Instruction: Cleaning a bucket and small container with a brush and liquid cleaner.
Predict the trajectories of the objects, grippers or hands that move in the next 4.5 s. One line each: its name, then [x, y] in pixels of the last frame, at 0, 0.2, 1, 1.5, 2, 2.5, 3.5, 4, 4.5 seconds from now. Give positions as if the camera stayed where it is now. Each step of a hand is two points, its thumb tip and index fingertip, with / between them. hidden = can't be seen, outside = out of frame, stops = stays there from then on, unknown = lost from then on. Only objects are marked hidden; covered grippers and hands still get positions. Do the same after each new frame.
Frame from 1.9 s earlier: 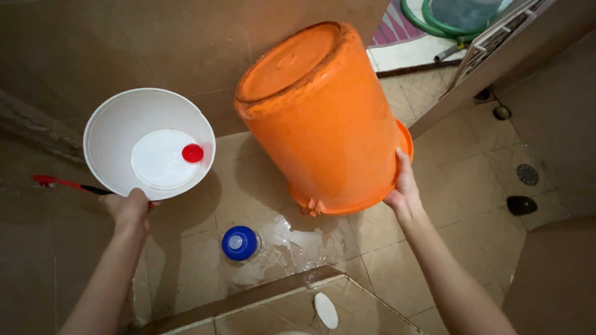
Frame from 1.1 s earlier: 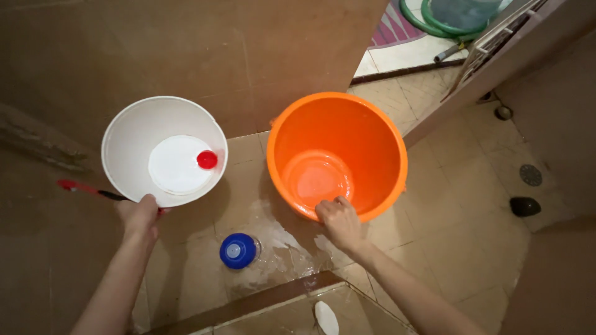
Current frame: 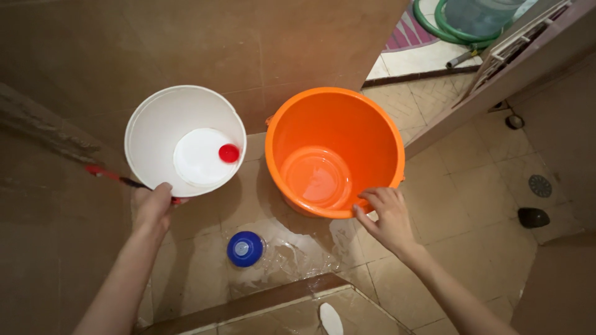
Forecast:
orange plastic bucket: [334, 153] [334, 153] [334, 153] [334, 153] [334, 153] [334, 153] [303, 156] [326, 165] [289, 157]
white plastic container: [185, 141] [180, 144] [166, 166] [174, 171] [145, 200] stops
red and black toothbrush: [125, 181] [121, 184] [110, 185] [118, 166] [147, 164] [287, 153] [375, 158] [407, 191] [365, 200]
blue cleaner bottle: [246, 248] [246, 248] [246, 248] [246, 248] [246, 248] [246, 248] [219, 245] [237, 209] [319, 178]
left hand: [168, 185]/[165, 171] [165, 188]/[164, 178] [156, 191]/[152, 194] [136, 180]/[127, 186] [150, 179]/[162, 189] [283, 169]/[292, 175] [235, 257]/[211, 232] [264, 226]/[231, 167] [353, 171]/[334, 137]
right hand: [354, 209]/[361, 196] [340, 202]/[343, 190] [222, 180]/[216, 181] [229, 185]/[224, 188] [220, 192]/[238, 175] [283, 154]/[267, 160] [366, 171]/[377, 163] [378, 204]/[393, 202] [339, 209]/[345, 205]

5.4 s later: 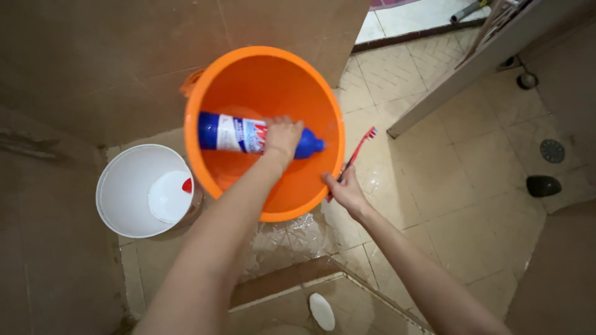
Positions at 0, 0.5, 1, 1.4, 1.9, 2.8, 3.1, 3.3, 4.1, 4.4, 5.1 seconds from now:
orange plastic bucket: [264, 132] [237, 136] [240, 140] [230, 145] [251, 139] [267, 136] [262, 139] [258, 135] [263, 145] [261, 145] [269, 148]
red and black toothbrush: [350, 164] [340, 173] [330, 169] [326, 176] [335, 184] [275, 133] [271, 169] [298, 177] [343, 175] [330, 199] [355, 175]
blue cleaner bottle: [258, 136] [265, 121] [126, 238] [196, 238] [172, 226] stops
left hand: [291, 133]/[293, 125] [300, 119]/[262, 72] [171, 223]/[131, 189] [222, 238]/[183, 222] [196, 220]/[132, 195] [226, 139]/[215, 94] [230, 141]/[224, 97] [243, 140]/[241, 95] [265, 148]/[268, 103] [258, 146]/[261, 101] [255, 148]/[260, 103]
right hand: [323, 173]/[333, 167] [318, 178]/[314, 183] [306, 177]/[305, 179] [302, 183]/[304, 184] [310, 187]/[309, 189] [285, 143]/[286, 139] [273, 174]/[276, 174] [312, 171]/[311, 171] [352, 186]/[354, 189] [354, 197]/[353, 208] [368, 186]/[365, 195]

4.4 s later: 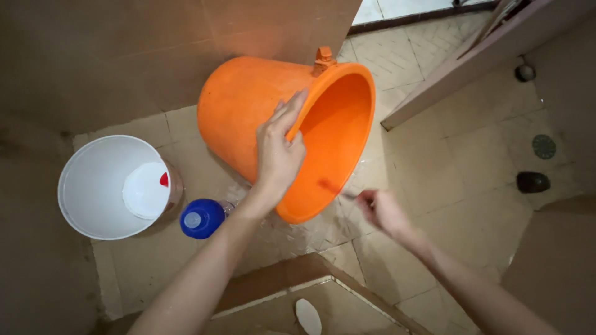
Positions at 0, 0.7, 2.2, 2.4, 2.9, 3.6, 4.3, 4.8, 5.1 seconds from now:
orange plastic bucket: [291, 134] [297, 137] [311, 131] [303, 129] [296, 129] [324, 150] [320, 148] [309, 154] [299, 138]
red and black toothbrush: [345, 194] [373, 172] hidden [309, 158] [388, 154] [303, 149] [315, 173] [336, 244] [334, 233]
left hand: [293, 134]/[303, 89] [289, 137]/[302, 92] [299, 106]/[322, 55] [296, 102]/[319, 56] [302, 102]/[324, 60] [287, 100]/[317, 62] [305, 117]/[332, 79] [312, 158]/[339, 114] [316, 163]/[344, 124]
right hand: [369, 194]/[367, 204] [385, 184]/[381, 192] [302, 146]/[301, 144] [326, 154]/[324, 155] [406, 161]/[403, 160] [312, 142]/[313, 142] [325, 177]/[325, 176] [361, 251]/[357, 260] [349, 242]/[348, 252]

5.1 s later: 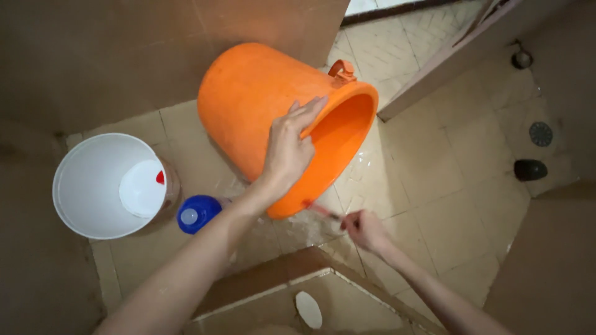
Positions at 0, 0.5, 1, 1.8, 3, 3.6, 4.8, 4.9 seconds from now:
orange plastic bucket: [287, 127] [297, 136] [296, 143] [299, 148] [279, 152] [280, 146] [276, 139] [274, 138]
red and black toothbrush: [331, 215] [378, 163] [380, 156] [359, 130] [315, 161] [295, 155] [352, 200] [359, 187]
left hand: [300, 139]/[321, 97] [301, 111]/[322, 71] [306, 99]/[331, 67] [279, 102]/[296, 87] [263, 111]/[279, 80] [279, 105]/[292, 70] [273, 92]/[286, 66] [272, 92]/[287, 66]
right hand: [346, 221]/[346, 231] [392, 166]/[397, 174] [392, 162]/[395, 166] [367, 135]/[383, 122] [325, 170]/[329, 165] [303, 164]/[302, 167] [373, 199]/[374, 203] [372, 198]/[375, 203]

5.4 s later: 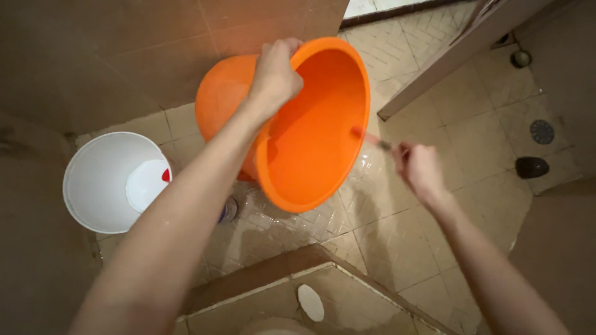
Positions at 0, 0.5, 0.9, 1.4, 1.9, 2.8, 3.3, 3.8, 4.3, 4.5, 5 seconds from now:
red and black toothbrush: [381, 143] [372, 140] [386, 111] [375, 122] [365, 117] [342, 158] [370, 168] [376, 174] [365, 169] [332, 200] [381, 136]
left hand: [290, 72]/[305, 47] [297, 75]/[312, 52] [302, 72]/[318, 48] [309, 70]/[323, 49] [308, 74]/[324, 53] [308, 75]/[325, 52] [309, 73]/[322, 54] [308, 75]/[321, 50] [307, 77]/[324, 55] [307, 75]/[324, 55] [312, 80]/[327, 57]
right hand: [391, 159]/[394, 161] [387, 153]/[391, 156] [407, 127]/[405, 127] [396, 117]/[399, 118] [377, 131]/[380, 139] [353, 167]/[356, 169] [388, 174]/[386, 183] [392, 180]/[394, 188] [380, 175]/[377, 182] [364, 203]/[360, 205] [409, 135]/[406, 135]

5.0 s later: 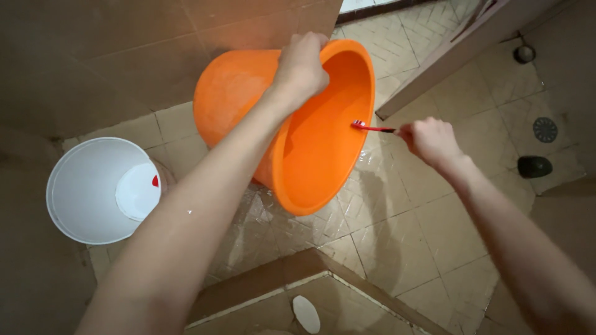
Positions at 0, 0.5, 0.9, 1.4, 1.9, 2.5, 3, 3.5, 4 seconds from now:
orange plastic bucket: [291, 121] [291, 120] [296, 131] [325, 128] [304, 129] [274, 119] [269, 129] [276, 125] [276, 126]
red and black toothbrush: [383, 129] [365, 94] [382, 115] [376, 146] [353, 148] [277, 135] [315, 147] [286, 158] [324, 167]
left hand: [314, 73]/[329, 50] [320, 75]/[330, 56] [330, 86]/[346, 64] [327, 127]/[343, 74] [287, 98]/[295, 58] [261, 82]/[268, 43] [276, 83]/[292, 49] [283, 83]/[300, 53] [264, 95]/[282, 62]
right hand: [410, 128]/[408, 128] [386, 114]/[383, 114] [393, 124]/[406, 117] [390, 145]/[397, 157] [361, 146]/[368, 157] [288, 138]/[287, 139] [322, 154]/[322, 155] [298, 161]/[300, 162] [342, 162]/[344, 165]

